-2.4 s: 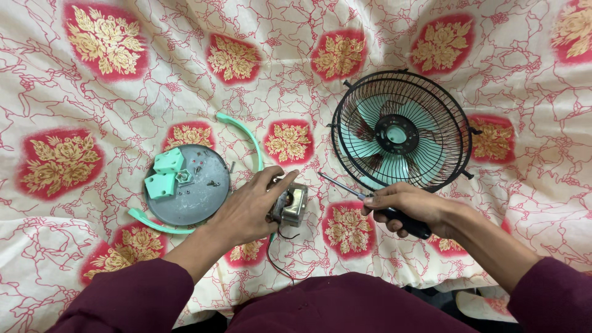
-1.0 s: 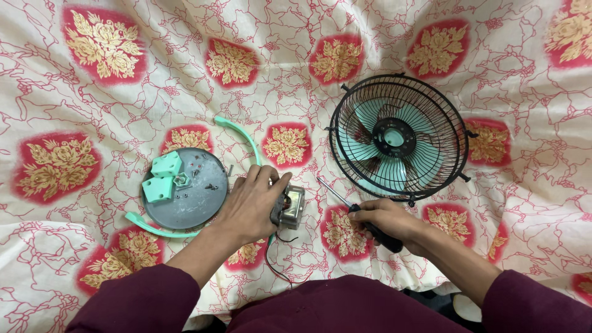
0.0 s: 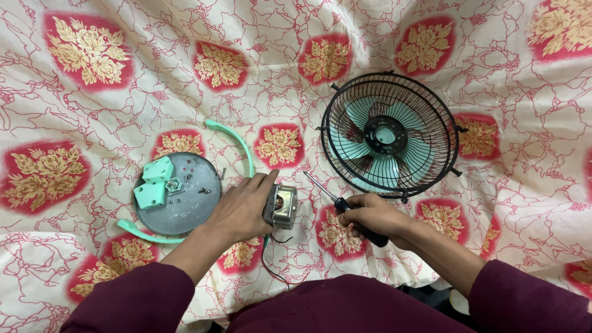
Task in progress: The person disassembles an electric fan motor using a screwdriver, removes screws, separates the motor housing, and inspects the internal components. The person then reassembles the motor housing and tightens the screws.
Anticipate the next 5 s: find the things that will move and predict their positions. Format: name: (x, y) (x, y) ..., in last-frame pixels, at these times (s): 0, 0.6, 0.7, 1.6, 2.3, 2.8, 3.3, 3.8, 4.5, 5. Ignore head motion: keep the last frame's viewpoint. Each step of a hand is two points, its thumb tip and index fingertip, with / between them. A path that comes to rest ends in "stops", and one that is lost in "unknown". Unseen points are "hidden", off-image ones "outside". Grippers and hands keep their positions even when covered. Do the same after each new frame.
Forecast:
metal fan motor with wires: (281, 206) (277, 195) (281, 193) (278, 198) (278, 202) (281, 201) (280, 203) (284, 202) stops
black-handled screwdriver: (343, 206) (326, 178) (313, 169) (308, 168) (346, 188) (341, 191) stops
left hand: (278, 232)/(275, 168) (272, 216)/(259, 169) (272, 210)/(267, 166) (266, 225)/(269, 177) (265, 225)/(266, 172) (268, 227)/(270, 179) (266, 228)/(271, 180) (271, 222)/(274, 178) (271, 218)/(276, 177) (267, 217)/(277, 179)
right hand: (344, 218)/(342, 220) (302, 194)/(313, 191) (290, 194)/(308, 182) (287, 215)/(294, 179) (363, 201)/(353, 196) (360, 202)/(347, 192) (359, 201)/(347, 192) (360, 200)/(344, 181) (350, 202)/(351, 186) (349, 208)/(355, 183)

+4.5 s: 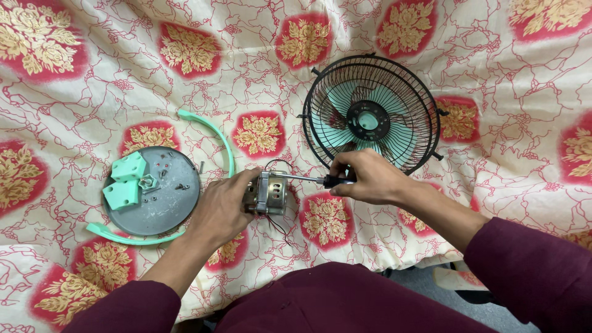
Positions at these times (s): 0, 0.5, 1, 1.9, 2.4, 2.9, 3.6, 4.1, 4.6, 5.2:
left hand: (254, 213)/(257, 171) (249, 212)/(258, 173) (247, 212)/(260, 173) (245, 211)/(260, 171) (244, 211)/(262, 171) (247, 210)/(261, 168) (241, 208)/(262, 168) stops
right hand: (333, 192)/(334, 177) (333, 198)/(337, 173) (327, 198)/(334, 183) (338, 194)/(344, 181) (338, 196)/(346, 175) (334, 186)/(337, 188) (336, 183)/(343, 189) (336, 198)/(346, 184) (338, 185)/(339, 186) (340, 186)/(339, 185)

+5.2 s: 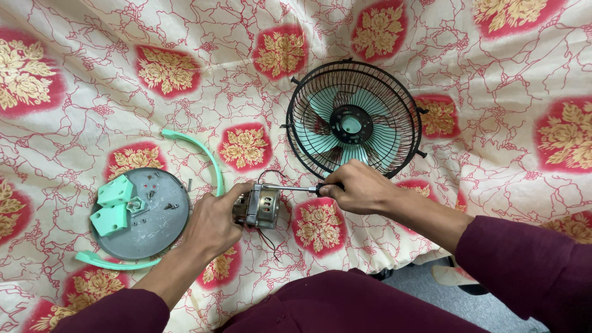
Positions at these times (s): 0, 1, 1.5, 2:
black-handled screwdriver: (318, 190) (337, 185) (328, 197) (325, 192)
left hand: (227, 223)/(251, 184) (237, 229)/(245, 179) (248, 234)/(253, 175) (250, 243)/(255, 193)
right hand: (326, 190)/(326, 190) (334, 182)/(343, 201) (323, 197)/(336, 213) (320, 198)/(331, 210)

